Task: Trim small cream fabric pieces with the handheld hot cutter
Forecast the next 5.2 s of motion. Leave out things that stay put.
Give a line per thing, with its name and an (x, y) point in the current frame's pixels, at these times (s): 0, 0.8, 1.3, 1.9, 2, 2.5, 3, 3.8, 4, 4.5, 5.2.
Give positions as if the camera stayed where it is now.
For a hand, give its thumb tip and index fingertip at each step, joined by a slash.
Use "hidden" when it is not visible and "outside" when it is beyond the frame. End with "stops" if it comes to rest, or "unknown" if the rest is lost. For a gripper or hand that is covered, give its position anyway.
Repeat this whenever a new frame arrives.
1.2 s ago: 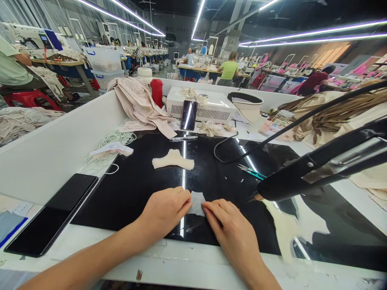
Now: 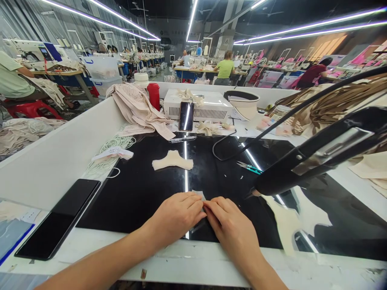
black handheld hot cutter: (320, 155) (320, 155) (292, 152) (254, 157) (252, 157) (257, 156) (254, 155) (258, 154) (297, 171) (341, 198) (337, 203)
sheer T-shaped fabric piece: (199, 198) (204, 207) stops
left hand: (206, 214)/(205, 205) (210, 222)/(202, 212) (212, 225)/(202, 215) (211, 224)/(207, 210) (211, 225)/(207, 210) (209, 224)/(207, 212) (209, 223)/(206, 212) (211, 228)/(208, 212) stops

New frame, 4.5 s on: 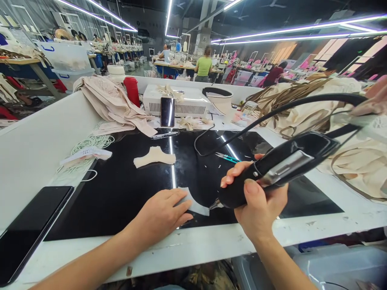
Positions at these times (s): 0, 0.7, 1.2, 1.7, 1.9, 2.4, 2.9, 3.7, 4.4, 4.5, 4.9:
black handheld hot cutter: (278, 169) (278, 172) (252, 159) (217, 151) (218, 151) (208, 155) (205, 158) (239, 152) (224, 151) (222, 151) (220, 153)
sheer T-shaped fabric piece: (189, 200) (189, 200) (182, 202) (175, 205) (177, 205) (172, 206) (171, 208) (179, 204) stops
left hand: (192, 216)/(192, 204) (192, 215)/(191, 203) (166, 179)/(172, 179) (159, 207)/(160, 203) (160, 212)/(160, 208) (154, 208)/(158, 207) (151, 202)/(157, 205) (171, 198)/(175, 199) (168, 215)/(180, 195) (168, 216)/(179, 194) (168, 220)/(178, 194)
right hand: (243, 178)/(257, 160) (243, 182)/(254, 167) (217, 172)/(228, 153) (176, 166)/(191, 148) (179, 165)/(193, 149) (169, 172)/(184, 151) (168, 174)/(181, 155) (203, 164)/(216, 147) (195, 160)/(209, 150) (193, 160)/(208, 149) (189, 163)/(204, 149)

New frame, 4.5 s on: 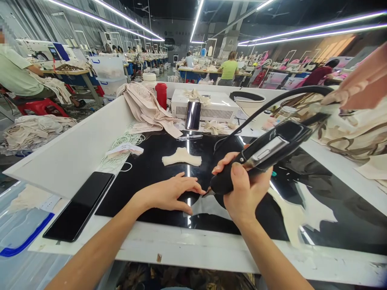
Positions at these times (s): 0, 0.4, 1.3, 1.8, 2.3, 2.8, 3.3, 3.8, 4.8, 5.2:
black handheld hot cutter: (259, 156) (255, 158) (248, 167) (285, 159) (279, 156) (267, 158) (273, 163) (282, 173) (307, 167) (278, 166)
sheer T-shaped fabric piece: (209, 205) (207, 206) (201, 209) (202, 200) (201, 196) (202, 200) (202, 201) (203, 202) (216, 199) (215, 198)
left hand: (193, 215)/(205, 195) (194, 218)/(204, 195) (194, 226)/(207, 196) (188, 205)/(187, 205) (201, 193)/(204, 186) (212, 227)/(214, 197) (212, 229)/(215, 198) (212, 230)/(216, 197) (205, 208)/(208, 208) (205, 209)/(209, 209)
right hand: (231, 162)/(247, 153) (226, 164)/(243, 152) (215, 177)/(229, 159) (250, 163)/(266, 151) (247, 160)/(262, 154) (238, 163)/(255, 156) (240, 167)/(257, 157) (246, 177)/(260, 162) (272, 168)/(290, 162) (248, 169)/(264, 161)

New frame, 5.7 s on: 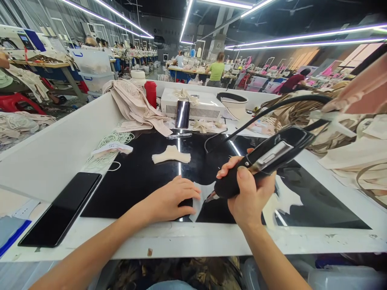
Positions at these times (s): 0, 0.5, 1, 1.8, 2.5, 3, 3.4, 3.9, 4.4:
black handheld hot cutter: (264, 161) (263, 166) (262, 172) (280, 161) (279, 162) (282, 161) (285, 146) (299, 142) (299, 142)
sheer T-shaped fabric piece: (201, 195) (201, 195) (200, 195) (204, 200) (206, 200) (206, 199) (199, 199) (195, 203) (184, 178)
left hand: (195, 212)/(202, 204) (195, 221)/(204, 207) (194, 221)/(204, 207) (203, 223)/(212, 203) (202, 221)/(211, 207) (202, 215)/(210, 204) (191, 193)/(192, 193) (191, 189)/(193, 191) (188, 176)/(184, 167)
right hand: (236, 165)/(249, 155) (235, 172)/(247, 158) (233, 178)/(244, 164) (252, 163)/(265, 157) (250, 164)/(262, 161) (253, 162)/(263, 163) (266, 164)/(284, 153) (199, 188)/(193, 184) (193, 172)/(190, 175)

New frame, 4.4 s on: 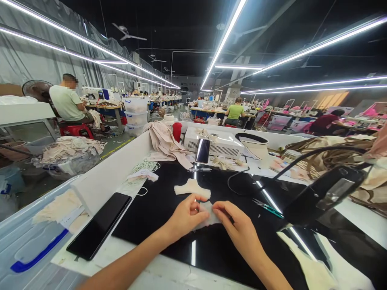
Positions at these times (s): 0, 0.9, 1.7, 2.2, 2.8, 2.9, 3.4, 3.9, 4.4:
sheer T-shaped fabric piece: (206, 214) (193, 187) (198, 189) (194, 186) stops
sheer T-shaped fabric piece: hidden hidden hidden hidden hidden hidden (351, 272) (320, 261) outside
left hand: (210, 213)/(206, 202) (190, 185)/(189, 188) (197, 187)/(196, 189) (273, 288)/(260, 282) (297, 289)/outside outside/(299, 288) outside/(305, 285) (295, 268)/(298, 283) outside/(273, 287)
right hand: (215, 209)/(212, 213) (198, 185)/(195, 187) unknown

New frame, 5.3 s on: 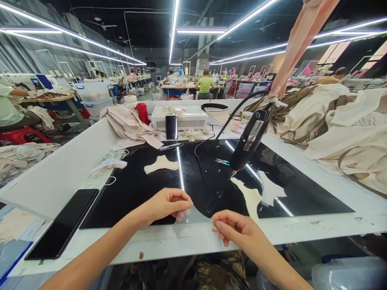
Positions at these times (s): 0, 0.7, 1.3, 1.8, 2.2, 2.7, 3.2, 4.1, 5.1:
sheer T-shaped fabric piece: (193, 217) (180, 205) (181, 201) (181, 201) (181, 201) (181, 201) (181, 201) (181, 201) hidden
sheer T-shaped fabric piece: hidden hidden (269, 184) (269, 184) (269, 186) (271, 187) (276, 184) (178, 196) (174, 204)
left hand: (194, 204)/(191, 208) (180, 194)/(179, 196) (177, 184)/(176, 186) (176, 186)/(174, 186) (176, 186)/(174, 187) (176, 187)/(175, 187) (176, 187)/(175, 188) (182, 200)/(188, 191) (186, 202)/(183, 201)
right hand: (213, 220)/(210, 224) (204, 212)/(200, 218) (262, 195)/(259, 196) (269, 200)/(265, 201) (273, 199)/(266, 202) (275, 197)/(272, 202) (299, 178)/(294, 181) (191, 193)/(188, 203) unknown

